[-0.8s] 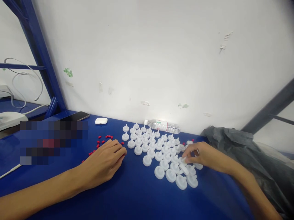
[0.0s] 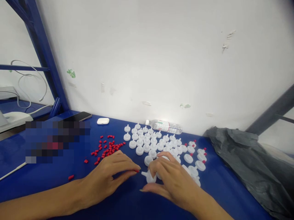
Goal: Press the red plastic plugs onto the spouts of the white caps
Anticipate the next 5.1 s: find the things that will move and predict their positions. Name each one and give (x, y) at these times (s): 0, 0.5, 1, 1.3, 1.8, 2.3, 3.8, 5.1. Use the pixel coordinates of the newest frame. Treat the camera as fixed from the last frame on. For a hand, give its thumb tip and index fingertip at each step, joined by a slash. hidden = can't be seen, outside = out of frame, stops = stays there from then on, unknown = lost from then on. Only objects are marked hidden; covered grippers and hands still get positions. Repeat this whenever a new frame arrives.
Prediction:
white spouted cap: (150, 177) (146, 175) (144, 183) (160, 159) (186, 148) (184, 156) (183, 160) (183, 160)
red plastic plug: (138, 170) (138, 173) (135, 180) (151, 157) (183, 142) (183, 151) (186, 156) (186, 156)
white spouted cap: hidden hidden hidden hidden hidden hidden (185, 138) (142, 174)
red plastic plug: hidden hidden hidden hidden hidden hidden (129, 153) (135, 170)
left hand: (134, 172)/(142, 170) (135, 176)/(141, 175) (133, 179)/(137, 188) (132, 160)/(136, 156) (125, 148)/(128, 143) (124, 148)/(126, 151) (129, 155)/(132, 154) (134, 172)/(140, 170)
right hand: (144, 192)/(153, 179) (144, 188)/(147, 185) (144, 191)/(145, 198) (158, 163)/(153, 154) (183, 144)/(184, 145) (183, 152)/(185, 155) (186, 139)/(186, 139) (145, 183)/(144, 177)

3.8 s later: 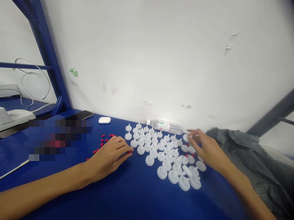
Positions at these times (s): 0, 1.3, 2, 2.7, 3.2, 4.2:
white spouted cap: (187, 138) (144, 173) (156, 164) (181, 149) stops
red plastic plug: (131, 152) (137, 169) (147, 160) hidden hidden (183, 146)
white spouted cap: hidden hidden hidden hidden (176, 143) (146, 172)
red plastic plug: hidden hidden hidden hidden (128, 152) (138, 171)
left hand: (130, 154)/(133, 154) (136, 171)/(142, 169) (134, 161)/(139, 155) (124, 148)/(125, 150) (128, 152)/(130, 154) (136, 173)/(140, 173)
right hand: (187, 139)/(187, 139) (147, 182)/(145, 177) (159, 167)/(149, 157) (180, 144)/(181, 145) (182, 141)/(177, 140) (152, 179)/(147, 179)

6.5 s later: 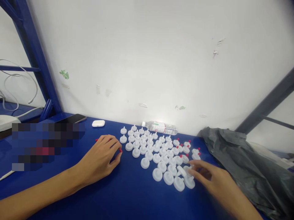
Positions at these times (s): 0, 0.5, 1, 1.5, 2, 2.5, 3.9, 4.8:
white spouted cap: (188, 171) (165, 178) (177, 188) (190, 198) (179, 198) (162, 156) (179, 141) (178, 143)
red plastic plug: (121, 150) (127, 162) (145, 171) (164, 181) (164, 186) (155, 152) (179, 134) hidden
left hand: (120, 152)/(120, 153) (123, 162)/(126, 163) (125, 173)/(125, 181) (145, 194)/(148, 193) (157, 183)/(159, 185) (157, 151)/(156, 152) (119, 137)/(119, 142) (126, 142)/(128, 144)
right hand: (192, 167)/(190, 164) (168, 176)/(169, 173) unknown

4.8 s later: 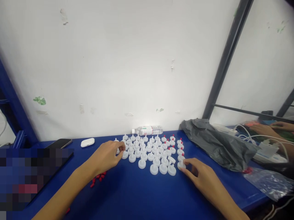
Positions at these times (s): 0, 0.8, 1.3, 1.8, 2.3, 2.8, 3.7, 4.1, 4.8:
white spouted cap: (181, 165) (151, 160) (150, 159) (160, 154) (186, 172) (184, 171) stops
red plastic plug: hidden (145, 160) (143, 157) (154, 154) (186, 166) hidden hidden hidden hidden
white spouted cap: (172, 160) (172, 160) (172, 160) (172, 160) (172, 160) (172, 159) (156, 152) (154, 152) (146, 155)
red plastic plug: hidden hidden hidden hidden hidden hidden (126, 162) (127, 162) (141, 158)
left hand: (121, 150)/(124, 152) (141, 160)/(146, 159) (140, 159)/(143, 158) (132, 152)/(134, 148) (113, 153)/(109, 158) (108, 161)/(107, 164) (122, 153)/(122, 156) (125, 160)/(126, 164) (140, 159)/(143, 156)
right hand: (182, 168)/(182, 164) (145, 166)/(149, 156) (146, 165)/(148, 157) (157, 156)/(153, 155) (186, 171)/(186, 172) (173, 158)/(175, 162) (155, 153)/(152, 147) (155, 154)/(150, 149) (149, 158)/(145, 152)

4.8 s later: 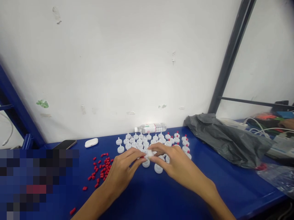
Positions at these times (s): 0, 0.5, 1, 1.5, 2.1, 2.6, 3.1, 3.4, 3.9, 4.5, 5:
white spouted cap: (149, 154) (150, 157) (170, 145) (180, 156) (179, 160) hidden hidden hidden hidden hidden hidden
red plastic plug: (144, 158) (144, 159) (166, 146) (178, 151) (181, 155) hidden hidden hidden hidden hidden hidden
white spouted cap: (177, 168) (177, 168) (177, 168) (177, 168) (177, 168) (177, 167) (171, 158) (155, 157) (149, 161) (147, 158) (147, 161)
red plastic plug: hidden hidden hidden hidden hidden (107, 153) (120, 149) (130, 146) (144, 163) (142, 159) (142, 158)
left hand: (144, 158)/(146, 155) (143, 158)/(142, 169) (137, 154)/(138, 156) (124, 146)/(125, 134) (114, 143)/(113, 138) (105, 151)/(106, 153) (107, 147)/(108, 150) (129, 145)/(130, 146) (146, 159)/(145, 161) (143, 155)/(140, 169) (144, 156)/(139, 172)
right hand: (152, 157)/(148, 151) (152, 160)/(145, 151) (168, 147)/(164, 147) (180, 152)/(178, 155) (179, 138)/(179, 123) (181, 170)/(178, 166) (172, 156)/(173, 159) (152, 160)/(153, 155) (146, 169)/(150, 161) (149, 163)/(146, 156) (150, 166)/(146, 159)

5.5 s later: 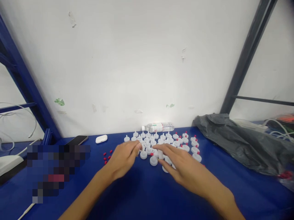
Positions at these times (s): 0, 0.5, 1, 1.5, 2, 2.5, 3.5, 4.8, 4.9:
white spouted cap: (158, 155) (187, 165) (188, 173) stops
red plastic plug: (152, 155) (182, 160) (190, 167) stops
white spouted cap: hidden hidden (183, 151) (176, 153) (169, 156) (163, 167) (162, 161) (167, 151) (179, 145)
red plastic plug: hidden hidden (128, 159) (134, 164) (138, 168) (143, 166) (155, 160) (160, 149) (172, 145)
left hand: (139, 145)/(140, 153) (126, 158)/(126, 158) (127, 158)/(128, 158) (137, 152)/(139, 154) (139, 167)/(138, 168) (142, 167)/(144, 167) (154, 161)/(157, 162) (149, 154)/(151, 157) (141, 151)/(143, 153)
right hand: (161, 160)/(152, 151) (182, 162)/(182, 164) (185, 154)/(184, 156) (177, 150)/(177, 154) (167, 153)/(167, 153) (157, 173)/(158, 167) (156, 167)/(161, 159) (166, 152)/(162, 150) (173, 146)/(173, 145)

